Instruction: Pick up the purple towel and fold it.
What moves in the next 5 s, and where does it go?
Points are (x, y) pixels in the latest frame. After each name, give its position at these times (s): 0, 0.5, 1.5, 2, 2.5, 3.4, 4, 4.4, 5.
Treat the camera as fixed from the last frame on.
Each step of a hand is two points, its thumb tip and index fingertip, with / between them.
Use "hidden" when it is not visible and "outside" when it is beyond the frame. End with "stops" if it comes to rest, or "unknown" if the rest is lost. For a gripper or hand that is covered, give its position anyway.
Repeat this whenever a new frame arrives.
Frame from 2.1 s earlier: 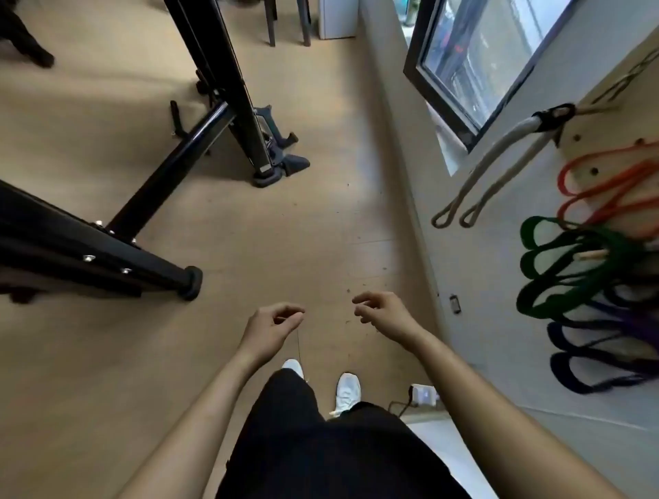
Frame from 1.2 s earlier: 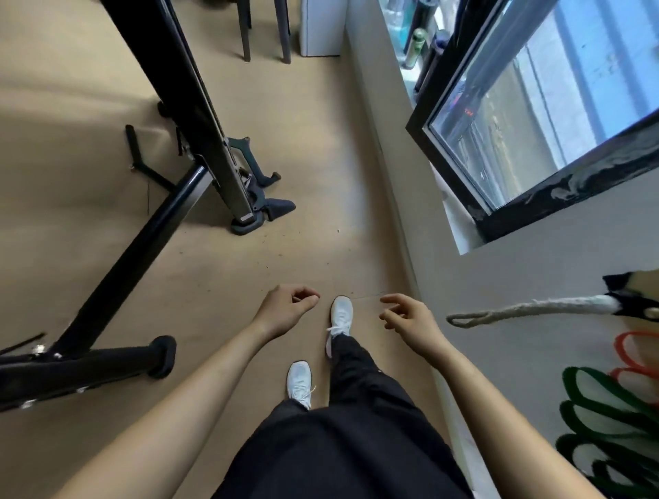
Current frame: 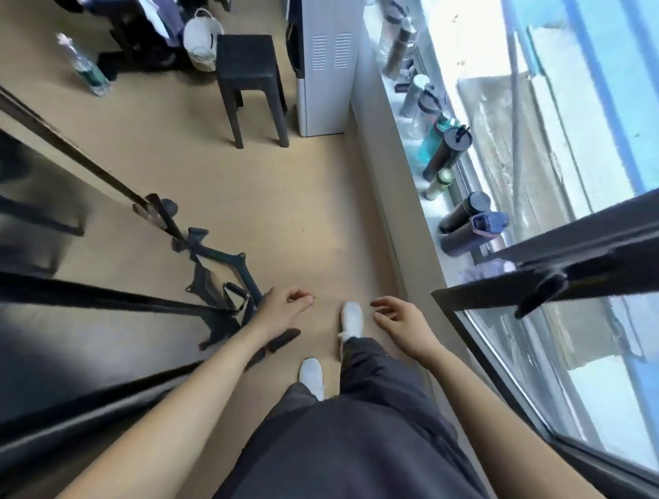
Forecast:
purple towel: (171, 14) (171, 14) (171, 14) (171, 14) (171, 14) (150, 40) (157, 23) (156, 12) (203, 15)
left hand: (310, 299)/(313, 299) (282, 177)/(287, 175) (155, 16)/(156, 11) outside outside outside outside outside outside
right hand: (378, 318)/(371, 309) (342, 143)/(336, 142) (199, 13)/(198, 20) outside outside outside outside outside outside

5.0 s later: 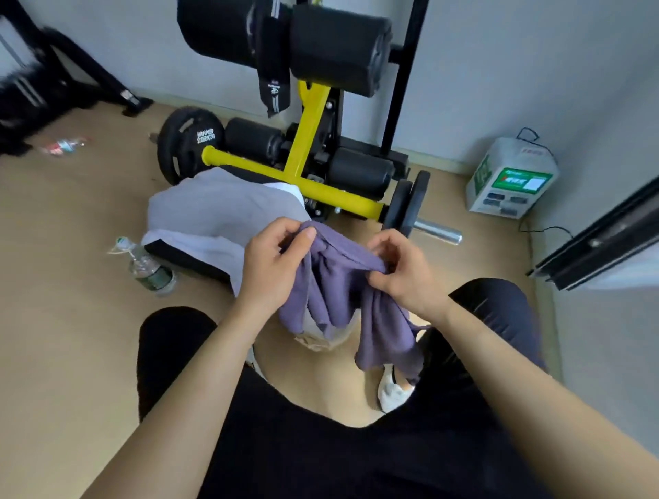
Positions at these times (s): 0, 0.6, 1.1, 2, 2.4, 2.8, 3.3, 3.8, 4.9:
purple towel: (345, 288) (316, 280) (343, 287) (297, 309) (303, 313) (308, 350) (317, 315) (319, 325) (317, 328)
left hand: (309, 231)/(312, 243) (267, 228)/(270, 237) (321, 275)/(319, 258) (257, 289)/(260, 290) (277, 299)/(283, 289) (298, 315)/(307, 306) (286, 309)/(298, 301) (292, 331)/(299, 313) (306, 307)/(308, 302)
right hand: (370, 278)/(368, 253) (374, 285)/(376, 288) (363, 263)/(360, 266) (362, 295)/(362, 295) (332, 290)/(332, 275) (314, 311)/(314, 313) (339, 282)/(339, 285) (354, 271)/(353, 273) (324, 297)/(324, 295)

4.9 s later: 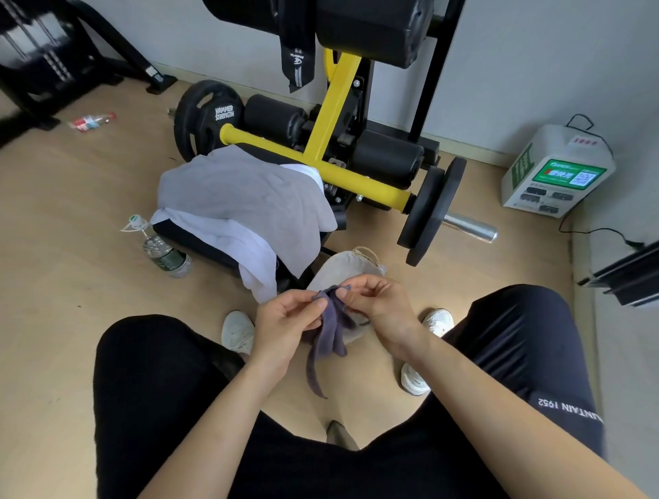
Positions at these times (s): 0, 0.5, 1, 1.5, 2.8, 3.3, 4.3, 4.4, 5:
purple towel: (329, 327) (340, 335) (340, 318) (364, 304) (370, 291) (347, 295) (331, 286) (335, 285) (350, 305)
left hand: (319, 304)/(321, 298) (316, 310)/(336, 297) (312, 308)/(313, 296) (345, 338)/(326, 322) (277, 307)/(285, 303) (271, 294)/(269, 279) (269, 261)/(270, 259) (276, 266)/(276, 265) (345, 293)/(346, 285)
right hand: (339, 294)/(339, 292) (328, 310)/(332, 296) (353, 289)/(351, 288) (382, 263)/(380, 258) (429, 244)/(427, 242) (424, 247)/(422, 246) (418, 260)/(419, 260) (415, 260)/(416, 260) (365, 283)/(364, 284)

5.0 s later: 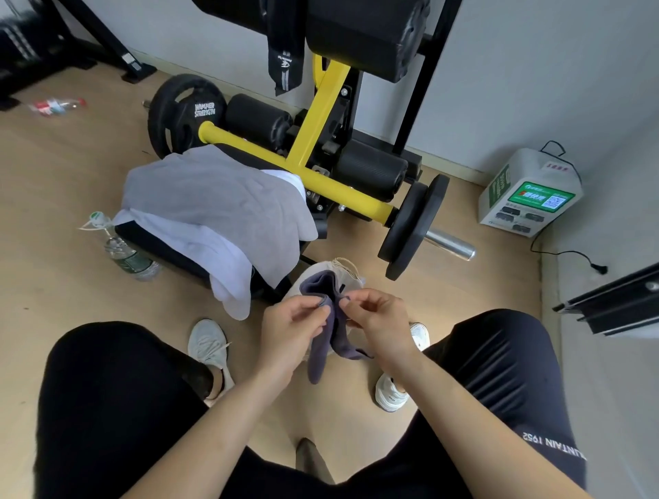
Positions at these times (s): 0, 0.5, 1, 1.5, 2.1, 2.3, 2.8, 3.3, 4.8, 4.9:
purple towel: (327, 324) (327, 331) (341, 327) (327, 326) (312, 340) (324, 351) (354, 309) (375, 300) (343, 323) (342, 323)
left hand: (323, 311)/(324, 303) (306, 309)/(319, 301) (304, 316)/(295, 329) (307, 314)/(314, 298) (309, 297)/(312, 288) (308, 298)/(317, 293) (330, 343)/(319, 332) (301, 329)/(300, 329) (315, 309)/(317, 293) (320, 321)/(318, 286)
right hand: (345, 302)/(343, 303) (344, 308)/(347, 307) (361, 309)/(362, 306) (373, 309)/(366, 307) (334, 313)/(324, 293) (341, 317)/(320, 311) (400, 279)/(383, 264) (452, 272)/(438, 249) (354, 311)/(348, 293) (356, 313)/(352, 300)

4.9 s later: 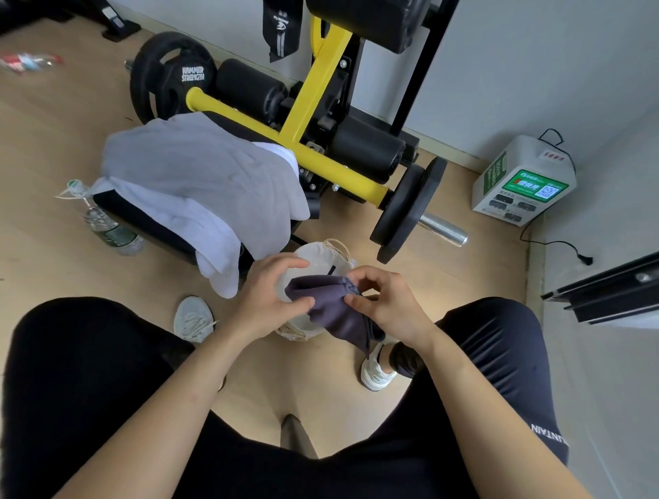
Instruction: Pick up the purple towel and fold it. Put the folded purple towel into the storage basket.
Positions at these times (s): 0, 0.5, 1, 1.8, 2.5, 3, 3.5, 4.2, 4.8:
purple towel: (332, 305) (325, 301) (313, 314) (336, 289) (331, 315) (322, 323) (341, 286) (320, 290) (324, 271)
left hand: (309, 301)/(309, 266) (304, 277)/(304, 272) (305, 275)/(303, 271) (325, 310)/(317, 273) (329, 300)/(326, 269) (330, 288)/(332, 292) (330, 301)/(330, 296) (302, 282)/(292, 275) (314, 270)/(302, 260)
right hand: (347, 295)/(343, 282) (368, 286)/(366, 266) (352, 314)/(328, 291) (365, 272)/(362, 269) (357, 289)/(344, 273) (335, 299)/(336, 276) (367, 271)/(377, 248) (345, 290)/(350, 269) (344, 280)/(345, 268)

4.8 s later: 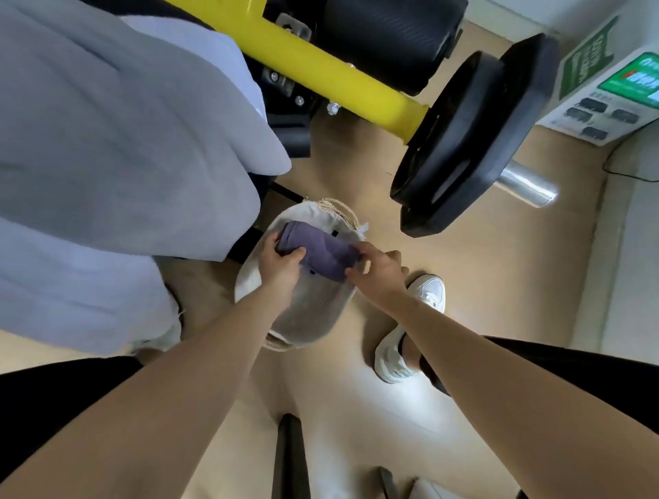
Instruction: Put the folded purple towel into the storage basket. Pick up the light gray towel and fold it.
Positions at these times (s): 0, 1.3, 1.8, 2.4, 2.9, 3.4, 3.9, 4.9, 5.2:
light gray towel: (124, 134) (124, 134) (124, 134) (124, 134) (103, 92) (81, 70) (249, 70) (296, 371) (284, 318)
left hand: (304, 251)/(286, 233) (328, 269)/(314, 230) (313, 289)/(319, 273) (50, 248)/(43, 201) outside (20, 185)/outside outside outside (135, 463)/(166, 487)
right hand: (350, 268)/(351, 245) (353, 284)/(354, 248) (345, 264)/(346, 241) (118, 242)/(129, 230) (131, 227)/(124, 219) (71, 127)/(87, 142) unknown

